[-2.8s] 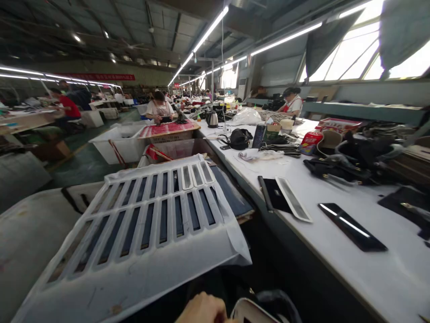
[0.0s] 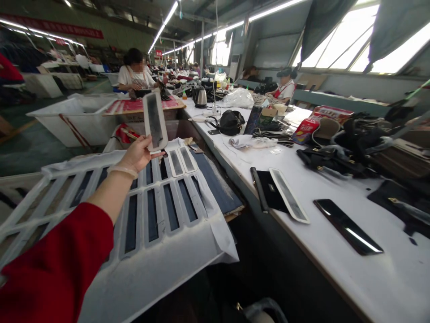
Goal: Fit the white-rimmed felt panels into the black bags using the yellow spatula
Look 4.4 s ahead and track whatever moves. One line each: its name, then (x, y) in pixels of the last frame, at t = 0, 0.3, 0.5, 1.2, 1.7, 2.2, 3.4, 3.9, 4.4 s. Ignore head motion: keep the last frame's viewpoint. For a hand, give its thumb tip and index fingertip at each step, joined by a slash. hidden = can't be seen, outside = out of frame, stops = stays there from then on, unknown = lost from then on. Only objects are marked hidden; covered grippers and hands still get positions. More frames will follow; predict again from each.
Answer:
white-rimmed felt panel with black flap: (155, 121) (243, 169) outside hidden outside outside outside outside outside
black bag with handles: (259, 316) (259, 316) (259, 316) (259, 316) (259, 316) (259, 316) outside outside outside
left hand: (153, 137)/(157, 138) (216, 227)/(216, 231) unknown

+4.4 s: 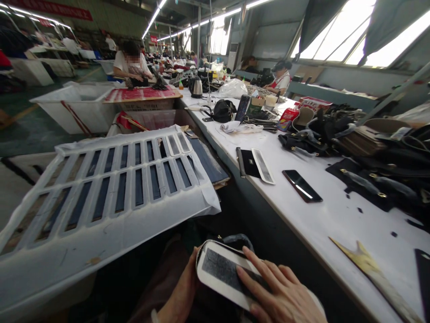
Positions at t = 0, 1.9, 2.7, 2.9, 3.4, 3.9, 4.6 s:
white-rimmed felt panel with black flap: (234, 277) (252, 286) (251, 286) (250, 284) (253, 283) (253, 287) (249, 285)
black bag with handles: (225, 296) (217, 294) (233, 298) (231, 294) (239, 301) (244, 312) (243, 316)
left hand: (197, 248)/(215, 248) (196, 247)/(209, 243) (214, 247)/(217, 247) (213, 246)/(216, 248) (214, 248)/(218, 248) (207, 250)/(209, 235) (211, 298)/(217, 297)
right hand: (251, 297)/(240, 270) (225, 276)/(208, 257) (226, 249)/(220, 251) (221, 242)/(220, 250) (229, 256)/(219, 253) (227, 305)/(220, 259) (224, 308)/(217, 259)

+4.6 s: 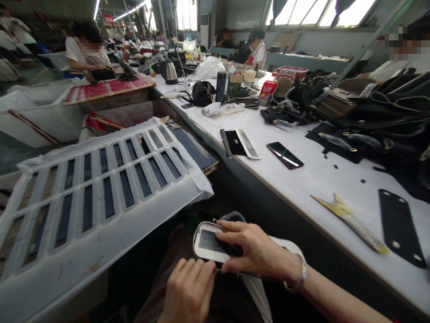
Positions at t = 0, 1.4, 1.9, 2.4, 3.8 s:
white-rimmed felt panel with black flap: (243, 252) (248, 248) (247, 252) (251, 253) (254, 253)
black bag with handles: (234, 280) (226, 268) (228, 270) (241, 273) (246, 276)
left hand: (211, 271)/(217, 269) (195, 230)/(206, 225) unknown
right hand: (222, 277)/(212, 237) (200, 248)/(199, 247) (199, 249)/(195, 249) (213, 250)/(202, 233) (217, 252)/(208, 239)

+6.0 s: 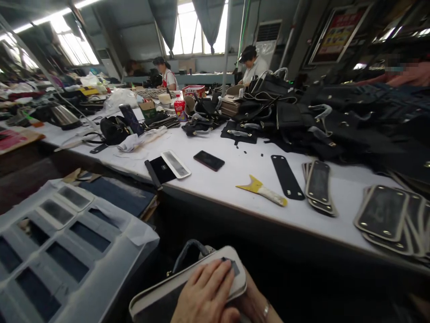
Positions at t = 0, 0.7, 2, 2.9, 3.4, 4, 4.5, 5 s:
white-rimmed felt panel with black flap: (191, 290) (196, 288) (193, 302) (189, 302) (191, 299) (186, 307) (178, 293) (188, 311)
black bag with handles: (185, 274) (189, 268) (193, 268) outside outside outside (181, 274) outside
right hand: (229, 251)/(218, 266) (228, 244)/(210, 253) (244, 245)/(237, 252) (217, 245)/(220, 258) (199, 256)/(208, 263) (236, 255)/(235, 258) unknown

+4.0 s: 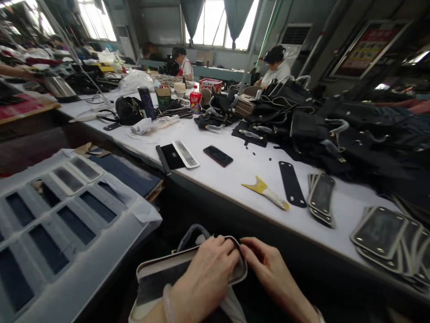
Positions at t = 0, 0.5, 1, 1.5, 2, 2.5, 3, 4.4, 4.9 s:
white-rimmed felt panel with black flap: (188, 280) (181, 267) (190, 283) (198, 271) (198, 270) (198, 270) (197, 270) (203, 266) (195, 272)
black bag with handles: (191, 301) (185, 252) (189, 304) (207, 295) (209, 293) (209, 294) (209, 293) hidden hidden
left hand: (231, 266)/(237, 265) (238, 268)/(237, 258) (233, 250)/(240, 241) (232, 240)/(241, 247) (233, 242)/(239, 248) (233, 241)/(243, 248) (233, 241)/(243, 250) (235, 245)/(237, 249) unknown

